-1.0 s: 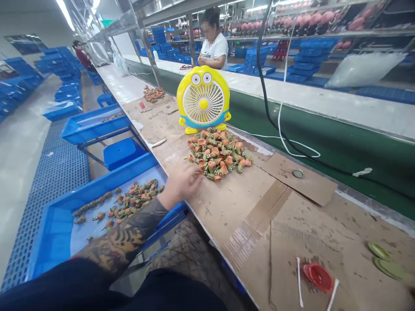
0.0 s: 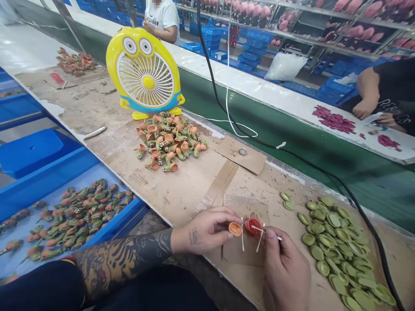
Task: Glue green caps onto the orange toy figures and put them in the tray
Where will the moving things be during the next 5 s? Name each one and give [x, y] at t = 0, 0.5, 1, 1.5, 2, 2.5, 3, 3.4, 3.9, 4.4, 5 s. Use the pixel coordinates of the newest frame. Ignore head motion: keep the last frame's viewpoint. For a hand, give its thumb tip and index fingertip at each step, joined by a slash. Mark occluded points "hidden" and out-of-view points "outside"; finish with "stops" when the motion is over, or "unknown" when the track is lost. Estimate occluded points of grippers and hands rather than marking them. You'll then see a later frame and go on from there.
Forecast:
white cotton swab: [267, 232] [261, 229] [277, 246] [252, 243] [259, 243] [266, 232] [270, 244] [261, 240] [267, 233] [277, 239] [259, 239]
orange and green toy figure: [234, 228] [232, 225] [233, 230] [232, 231] [233, 231] [233, 224] [233, 225] [233, 225] [230, 219] [231, 223] [230, 225]
left hand: [238, 238]/[247, 226] [237, 238]/[237, 220] [240, 238]/[236, 229] [236, 237]/[236, 231] [237, 239]/[240, 229] [240, 235]/[238, 219] [240, 235]/[238, 220] [240, 234]/[239, 222] [236, 233]/[238, 213] [236, 236]/[236, 215] [235, 239]/[237, 221]
right hand: [266, 230]/[261, 232] [262, 227]/[257, 230] [281, 244]/[270, 245] [255, 243]/[247, 243] [262, 243]/[254, 244] [265, 231]/[261, 232] [275, 242]/[266, 241] [263, 243]/[256, 241] [267, 231]/[262, 232] [280, 238]/[272, 238] [264, 239]/[255, 240]

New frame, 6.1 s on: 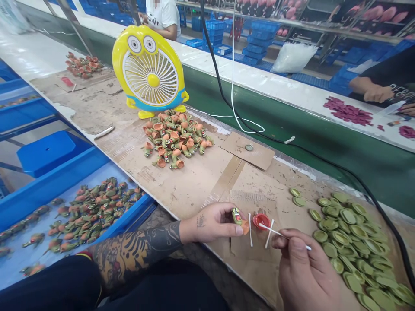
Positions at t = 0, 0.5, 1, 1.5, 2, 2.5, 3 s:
white cotton swab: [285, 237] [285, 245] [285, 253] [285, 253] [285, 253] [285, 253] hidden
orange and green toy figure: [239, 220] [241, 221] [241, 221] [240, 223] [240, 223] [240, 226] [249, 260]
green oval cap: hidden hidden [337, 264] [307, 258] [309, 264] [305, 260] [266, 262]
left hand: [249, 235]/[245, 225] [250, 235]/[246, 222] [249, 235]/[244, 222] [249, 237]/[245, 222] [248, 237]/[245, 222] [248, 244]/[248, 223] [259, 298]/[264, 260]
right hand: [290, 237]/[283, 234] [292, 254]/[290, 251] [319, 245]/[331, 246] [308, 263]/[315, 261] [305, 265]/[301, 256] [303, 264]/[307, 258] [265, 274]/[270, 257]

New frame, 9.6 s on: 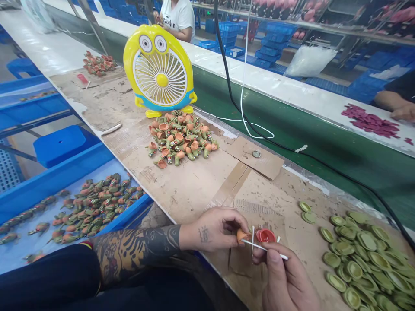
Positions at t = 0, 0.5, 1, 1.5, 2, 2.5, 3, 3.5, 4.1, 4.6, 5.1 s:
white cotton swab: [265, 249] [273, 249] [281, 246] [291, 252] [274, 245] [282, 247] [294, 254] [275, 247] [275, 244] [279, 244] [270, 244]
orange and green toy figure: [241, 236] [241, 235] [242, 223] [244, 226] [243, 226] [242, 221] [242, 226] [242, 229] [241, 228] [245, 223] [245, 226]
left hand: [253, 248]/[245, 237] [247, 247]/[249, 237] [247, 233]/[253, 221] [249, 236]/[249, 220] [248, 234]/[250, 223] [248, 234]/[251, 218] [246, 239]/[247, 222] [245, 245]/[249, 226] [250, 245]/[249, 228] [252, 235]/[249, 218] [252, 236]/[251, 221]
right hand: [271, 251]/[261, 248] [277, 252]/[268, 249] [283, 246]/[280, 246] [297, 254]/[287, 249] [277, 249]/[269, 243] [284, 246]/[278, 245] [298, 254]/[290, 253] [282, 250]/[271, 248] [281, 248]/[272, 245] [280, 244]/[274, 245] [274, 248]/[266, 244]

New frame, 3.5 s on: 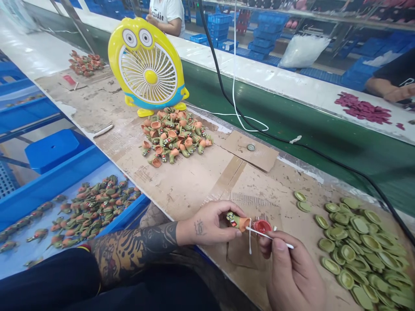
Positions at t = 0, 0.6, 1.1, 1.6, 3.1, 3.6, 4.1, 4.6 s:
white cotton swab: [270, 237] [270, 234] [275, 234] [266, 235] [288, 264] stops
green oval cap: hidden hidden hidden hidden [348, 278] [309, 245] [296, 241] [303, 248]
left hand: [242, 237]/[245, 219] [245, 237]/[244, 220] [247, 227]/[245, 211] [246, 228]/[247, 214] [246, 225]/[245, 214] [246, 229]/[246, 218] [246, 231]/[246, 219] [241, 236]/[241, 218]
right hand: [276, 239]/[266, 238] [275, 238]/[267, 235] [275, 234]/[271, 235] [269, 238]/[261, 235] [329, 259]/[338, 257] [308, 244]/[316, 238] [294, 242]/[298, 231] [301, 254]/[303, 243]

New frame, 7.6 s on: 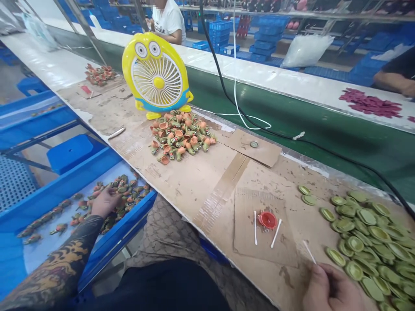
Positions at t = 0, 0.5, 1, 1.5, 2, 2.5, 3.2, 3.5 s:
white cotton swab: hidden hidden [304, 247] [281, 228] [290, 241] [262, 239] [289, 231] [281, 228]
orange and green toy figure: hidden hidden hidden [237, 213] [241, 227] [240, 229] [241, 218] [240, 219]
left hand: [128, 190]/[120, 194] [164, 154]/[162, 150] [194, 165]/[193, 162] [242, 228]/[243, 210] [250, 236]/[246, 224] [248, 237]/[247, 228] [247, 229]/[253, 216] [248, 230]/[247, 214]

